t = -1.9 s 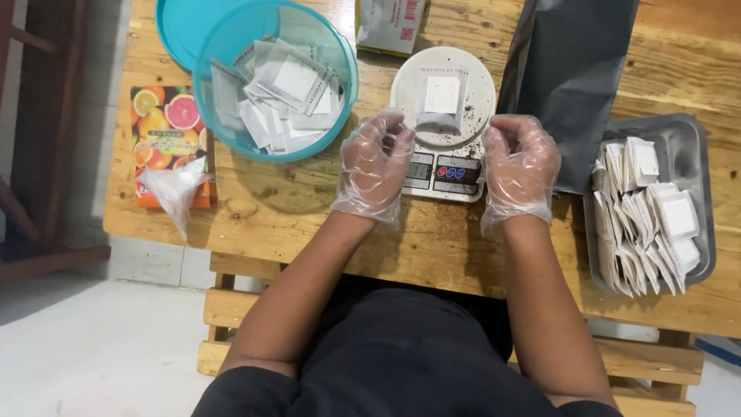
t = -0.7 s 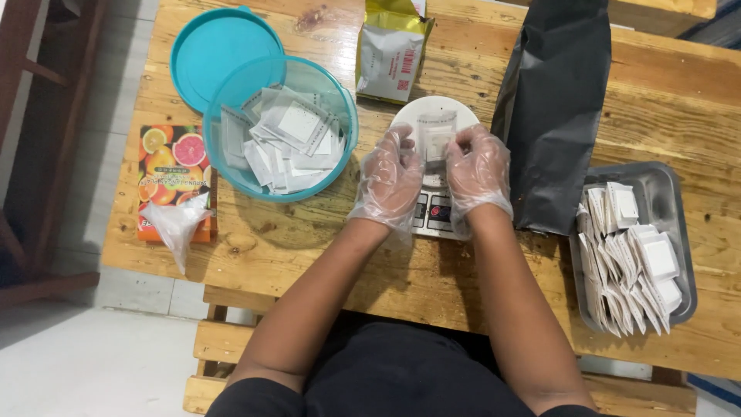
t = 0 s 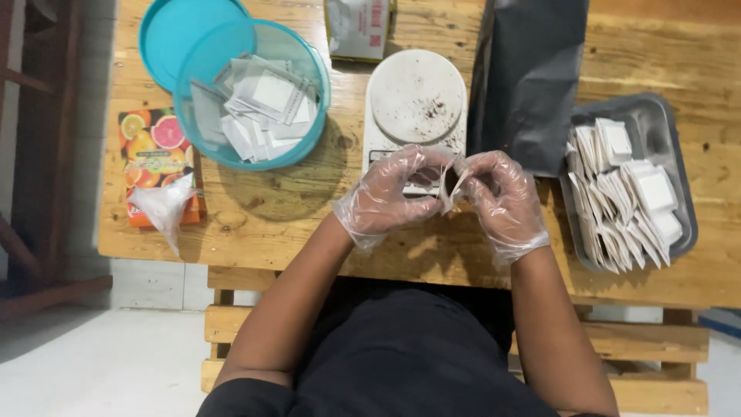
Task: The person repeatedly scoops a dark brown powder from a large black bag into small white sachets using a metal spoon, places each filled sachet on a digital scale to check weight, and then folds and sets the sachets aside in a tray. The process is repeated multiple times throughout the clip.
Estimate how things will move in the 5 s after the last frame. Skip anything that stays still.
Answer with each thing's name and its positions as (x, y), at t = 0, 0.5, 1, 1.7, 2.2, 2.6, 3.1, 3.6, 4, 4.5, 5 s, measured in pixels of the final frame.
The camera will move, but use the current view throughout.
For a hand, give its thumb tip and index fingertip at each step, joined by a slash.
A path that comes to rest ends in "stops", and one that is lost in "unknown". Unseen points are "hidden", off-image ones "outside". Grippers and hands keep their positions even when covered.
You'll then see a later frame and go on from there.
small white sachet: (449, 185) (473, 186) (480, 184) (484, 184) (485, 182) (486, 182) (486, 184) (486, 181) (485, 180) (481, 174) (475, 174)
long metal spoon: hidden (500, 191) (504, 181) (542, 182) (534, 156) (509, 166) (503, 160) (529, 193) (555, 178) (516, 176) (570, 174)
left hand: (449, 202)/(458, 157) (455, 197)/(457, 179) (460, 196)/(463, 182) (467, 196)/(468, 179) (469, 195)/(469, 180) (468, 198)/(470, 182) (469, 198)/(472, 184) (468, 196)/(469, 183) (465, 191)/(469, 176) (463, 185)/(461, 172) (461, 181)/(456, 168)
right hand: (467, 175)/(466, 174) (513, 195)/(518, 196) (498, 195)/(503, 200) (566, 186)/(567, 196) (560, 134)/(576, 131) (520, 167)/(531, 169) (499, 172)/(507, 174) (540, 177)/(545, 181) (587, 182)/(567, 189) (535, 173)/(520, 174) (617, 175)/(610, 168)

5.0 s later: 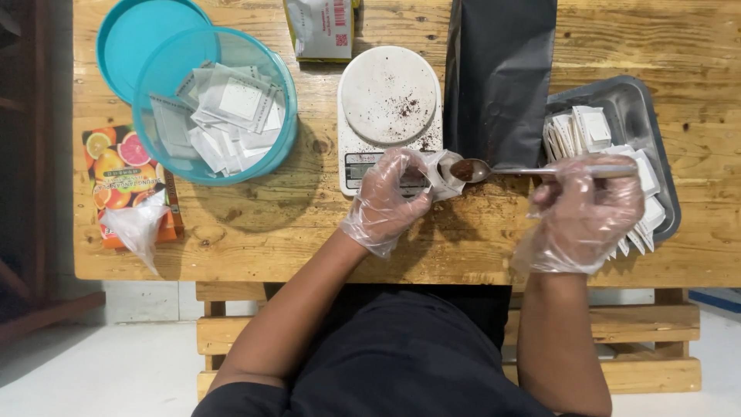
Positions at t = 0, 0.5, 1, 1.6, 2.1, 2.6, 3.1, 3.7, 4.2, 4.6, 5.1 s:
small white sachet: (446, 175) (449, 185) (470, 214) (473, 226) (473, 217) (480, 188) (478, 184) (453, 186) (432, 214) (400, 173) (390, 108)
long metal spoon: (540, 171) (559, 187) (544, 191) (537, 205) (520, 185) hidden hidden (491, 178) (491, 178) hidden hidden
left hand: (434, 182)/(428, 169) (434, 198)/(431, 182) (449, 227)/(453, 211) (454, 239)/(457, 224) (453, 231)/(456, 211) (464, 202)/(466, 180) (456, 193)/(463, 171) (446, 210)/(470, 204) (418, 215)/(420, 208) (382, 181)/(383, 173) (362, 110)/(363, 101)
right hand: (588, 169)/(581, 161) (591, 188)/(597, 184) (566, 192)/(566, 192) (555, 215)/(571, 220) (532, 194)/(549, 200) (513, 169)/(514, 170) (484, 182)/(471, 193) (453, 201)/(458, 185) (450, 214)/(451, 209) (422, 176)/(424, 169) (405, 110)/(409, 105)

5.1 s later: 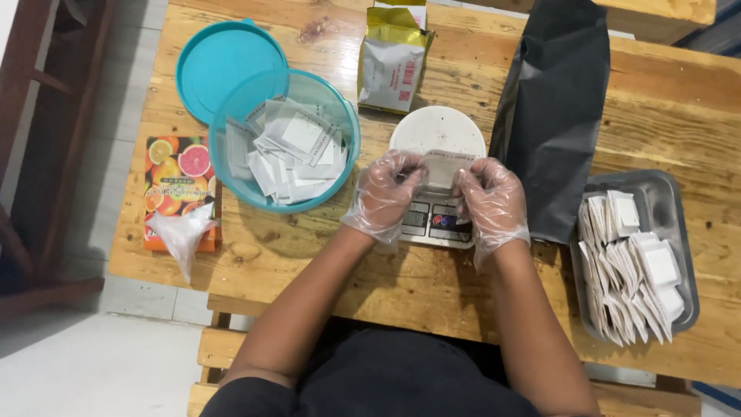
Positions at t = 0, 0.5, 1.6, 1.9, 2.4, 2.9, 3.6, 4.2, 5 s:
small white sachet: (446, 171) (438, 151) (436, 160) (436, 160) (439, 150) (441, 148) (530, 207) (643, 243) (665, 205)
left hand: (421, 169)/(424, 162) (423, 145)/(418, 140) (417, 192)/(410, 185) (417, 181)/(411, 171) (422, 146)/(409, 128) (421, 139)/(424, 126) (513, 192)/(521, 184) (633, 220)/(647, 215) (636, 195)/(641, 197)
right hand: (459, 174)/(463, 170) (446, 151)/(451, 154) (470, 197)/(472, 201) (466, 184)/(468, 186) (458, 147)/(465, 143) (459, 145)/(462, 141) (552, 200)/(555, 199) (656, 239)/(659, 244) (659, 225)/(667, 221)

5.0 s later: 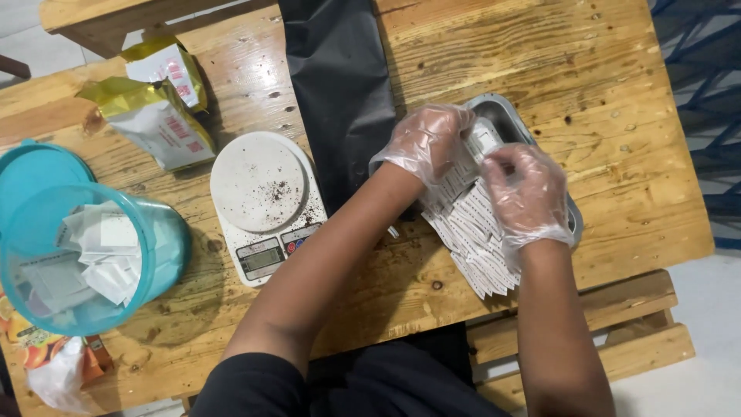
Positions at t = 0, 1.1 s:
left hand: (462, 139)/(468, 137) (454, 164)/(455, 153)

